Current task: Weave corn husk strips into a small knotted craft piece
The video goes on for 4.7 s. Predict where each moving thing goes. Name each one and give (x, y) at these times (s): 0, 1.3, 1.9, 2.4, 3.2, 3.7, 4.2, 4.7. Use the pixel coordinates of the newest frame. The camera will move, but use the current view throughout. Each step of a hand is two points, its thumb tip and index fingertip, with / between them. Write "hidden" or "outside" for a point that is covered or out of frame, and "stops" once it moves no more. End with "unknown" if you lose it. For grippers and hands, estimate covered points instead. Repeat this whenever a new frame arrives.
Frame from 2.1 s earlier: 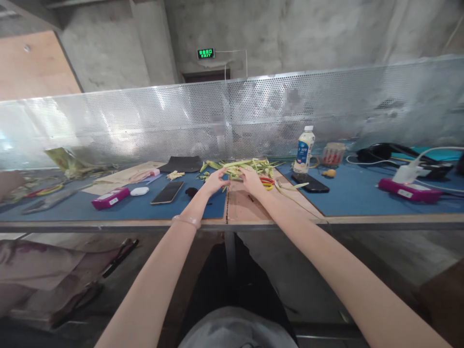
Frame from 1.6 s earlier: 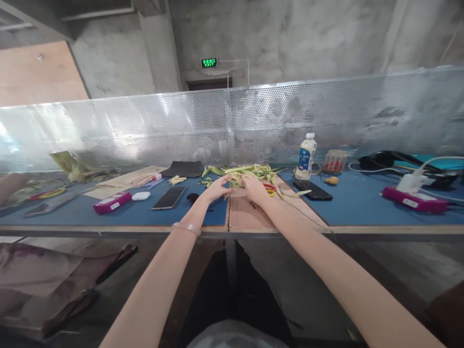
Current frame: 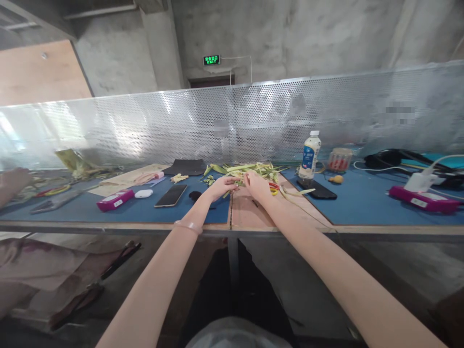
left hand: (239, 183)/(241, 181) (241, 187)/(243, 173) (242, 189)/(243, 175) (242, 189)/(243, 176) (240, 184)/(239, 175) stops
right hand: (243, 179)/(245, 174) (236, 186)/(237, 180) (237, 184)/(238, 181) (238, 182)/(238, 179) (239, 179)/(238, 174) (240, 180)/(240, 174) unknown

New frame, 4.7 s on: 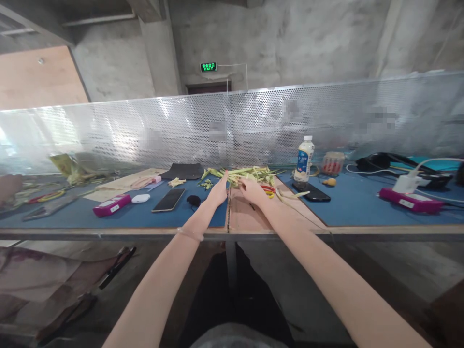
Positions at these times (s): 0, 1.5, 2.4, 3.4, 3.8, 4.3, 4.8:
left hand: (234, 187)/(234, 177) (238, 187)/(239, 181) (238, 186)/(239, 177) (236, 183)/(237, 184) (235, 183)/(237, 185) stops

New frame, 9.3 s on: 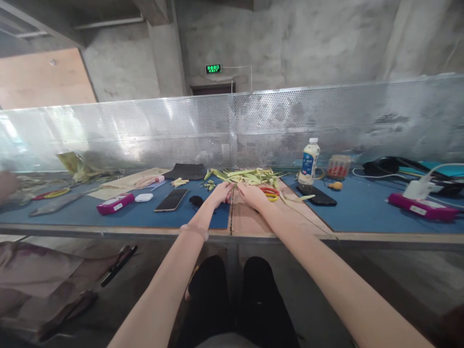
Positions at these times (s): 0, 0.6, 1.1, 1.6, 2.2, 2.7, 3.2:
small woven green corn husk knot: (235, 188) (237, 187) (236, 187) (237, 188) (236, 188) (234, 184) (242, 177)
left hand: (235, 185)/(236, 186) (235, 187)/(236, 188) (235, 186)/(236, 187) (235, 186)/(237, 188) (236, 187)/(237, 188) (236, 178)/(238, 182) (244, 172)/(243, 179)

